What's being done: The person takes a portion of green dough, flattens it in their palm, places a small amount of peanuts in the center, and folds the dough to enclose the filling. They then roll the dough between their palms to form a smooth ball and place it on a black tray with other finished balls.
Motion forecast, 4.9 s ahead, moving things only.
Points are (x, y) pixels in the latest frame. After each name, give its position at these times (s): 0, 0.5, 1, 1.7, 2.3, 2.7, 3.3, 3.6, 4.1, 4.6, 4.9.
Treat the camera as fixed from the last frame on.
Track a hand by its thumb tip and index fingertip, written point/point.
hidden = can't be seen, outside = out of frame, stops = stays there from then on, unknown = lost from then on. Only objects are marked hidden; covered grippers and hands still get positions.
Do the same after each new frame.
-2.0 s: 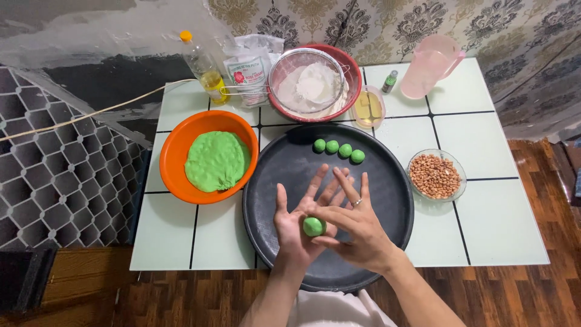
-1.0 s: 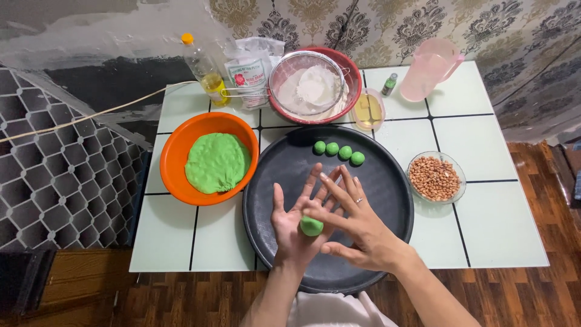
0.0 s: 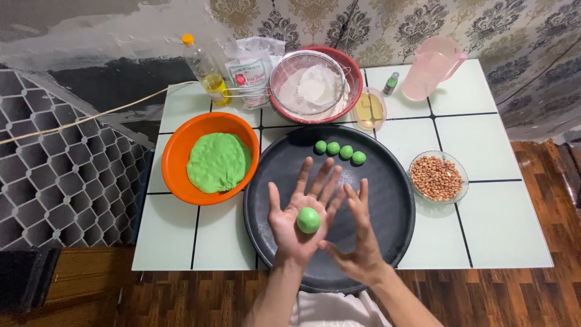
left hand: (270, 183)/(309, 159) (281, 178)/(330, 163) (273, 179)/(319, 160) (275, 175)/(321, 160) (246, 189)/(284, 153) (248, 188)/(284, 153) (263, 185)/(303, 154) (260, 181)/(297, 152) (268, 187)/(301, 161) (284, 180)/(316, 164) (281, 181)/(311, 164)
right hand: (318, 245)/(343, 202) (317, 247)/(310, 222) (323, 242)/(313, 205) (315, 252)/(298, 225) (312, 250)/(317, 207) (308, 258)/(319, 207) (325, 222)/(341, 174) (312, 236)/(315, 209) (312, 233)/(320, 203) (315, 232)/(319, 197) (319, 236)/(319, 206)

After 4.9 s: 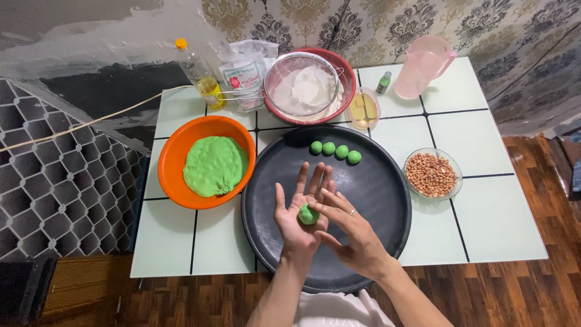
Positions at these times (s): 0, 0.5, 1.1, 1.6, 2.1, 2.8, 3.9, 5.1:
smooth green dough ball: (308, 214) (310, 217) (313, 221) (313, 223) (312, 225) (321, 229) (330, 217) (318, 220)
left hand: (277, 182)/(306, 164) (269, 190)/(300, 163) (274, 191)/(306, 166) (275, 190)/(308, 166) (276, 191)/(308, 167) (294, 211)/(325, 171) (279, 202)/(323, 171) (275, 191)/(310, 163)
right hand: (316, 235)/(315, 205) (310, 236)/(318, 203) (311, 237)/(305, 208) (308, 240)/(296, 211) (313, 242)/(299, 212) (328, 241)/(318, 194) (316, 221)/(323, 173) (313, 236)/(323, 208)

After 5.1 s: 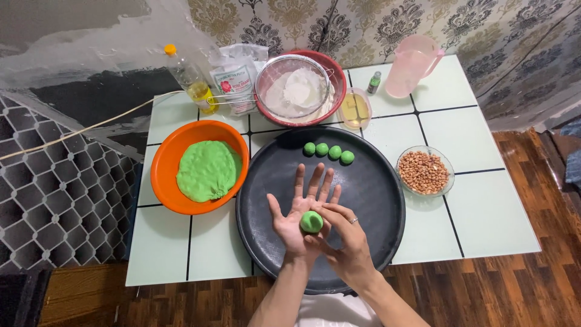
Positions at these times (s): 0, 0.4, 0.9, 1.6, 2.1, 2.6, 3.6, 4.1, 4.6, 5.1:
smooth green dough ball: (311, 222) (311, 221) (324, 199) (335, 201) (347, 194) (361, 164) stops
left hand: (268, 194)/(302, 165) (272, 192)/(312, 166) (311, 194)/(329, 183) (302, 198)/(332, 184) (299, 198)/(321, 188) (303, 223)/(315, 217) (299, 229)/(310, 222) stops
right hand: (308, 238)/(316, 210) (315, 232)/(309, 209) (326, 218)/(333, 185) (324, 213)/(342, 187) (339, 201)/(358, 177) (356, 169)/(364, 151) (351, 165)/(357, 155) (355, 172)/(369, 163) (352, 169)/(364, 158) (352, 168)/(362, 159)

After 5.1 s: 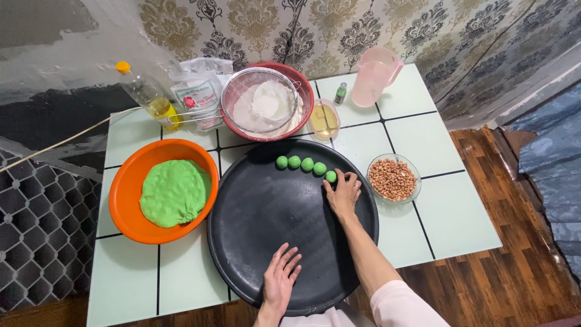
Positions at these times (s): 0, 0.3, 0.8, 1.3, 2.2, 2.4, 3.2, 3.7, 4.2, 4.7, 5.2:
left hand: (276, 253)/(287, 243) (275, 253)/(286, 243) (284, 251)/(293, 244) (281, 250)/(291, 243) (280, 253)/(289, 245) (283, 252)/(290, 246) (274, 229)/(282, 224) (234, 209)/(231, 201) (206, 209)/(199, 201) (186, 207)/(185, 199) (180, 212)/(181, 198)
right hand: (326, 181)/(335, 172) (327, 182)/(341, 169) (326, 184)/(340, 173) (325, 182)/(336, 169) (327, 187)/(341, 171) (333, 191)/(346, 177) (294, 227)/(297, 230) (261, 253)/(261, 228) (223, 213)/(207, 198) (215, 207)/(200, 190) (208, 207)/(194, 189)

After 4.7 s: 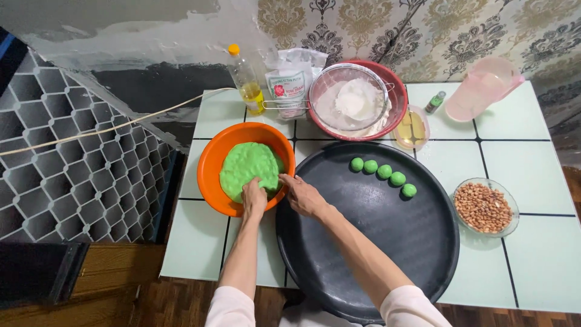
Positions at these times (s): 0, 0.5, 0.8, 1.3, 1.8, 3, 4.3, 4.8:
torn piece of green dough: hidden hidden hidden (259, 179) (258, 178) (260, 186) (300, 184) (360, 192)
left hand: (260, 189)/(259, 181) (254, 192)/(256, 179) (255, 183)/(256, 176) (261, 181)/(257, 173) (250, 182)/(258, 172) (262, 193)/(259, 177) (264, 184)/(297, 175) (328, 203)/(324, 189)
right hand: (290, 195)/(278, 176) (278, 193)/(269, 173) (272, 187)/(268, 174) (269, 190)/(267, 173) (265, 183)/(269, 186) (266, 192)/(263, 187) (293, 196)/(292, 168) (365, 187)/(366, 178)

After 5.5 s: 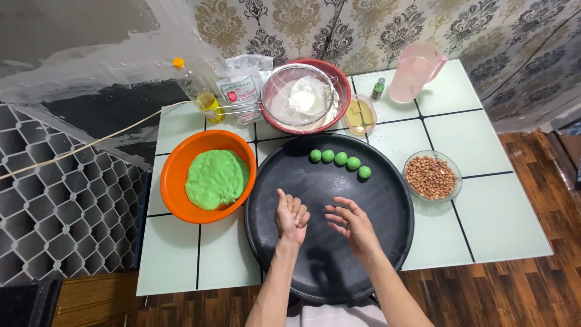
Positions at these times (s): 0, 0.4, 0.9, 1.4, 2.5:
torn piece of green dough: (314, 203) (316, 220) (343, 216) (341, 222) (347, 221)
left hand: (277, 189)/(290, 210) (291, 200)/(310, 183) (343, 226)/(339, 208) (329, 217)/(333, 216) (263, 196)/(268, 193)
right hand: (336, 209)/(334, 200) (318, 227)/(319, 206) (339, 211)/(349, 188) (333, 222)/(338, 203) (340, 221)/(341, 202)

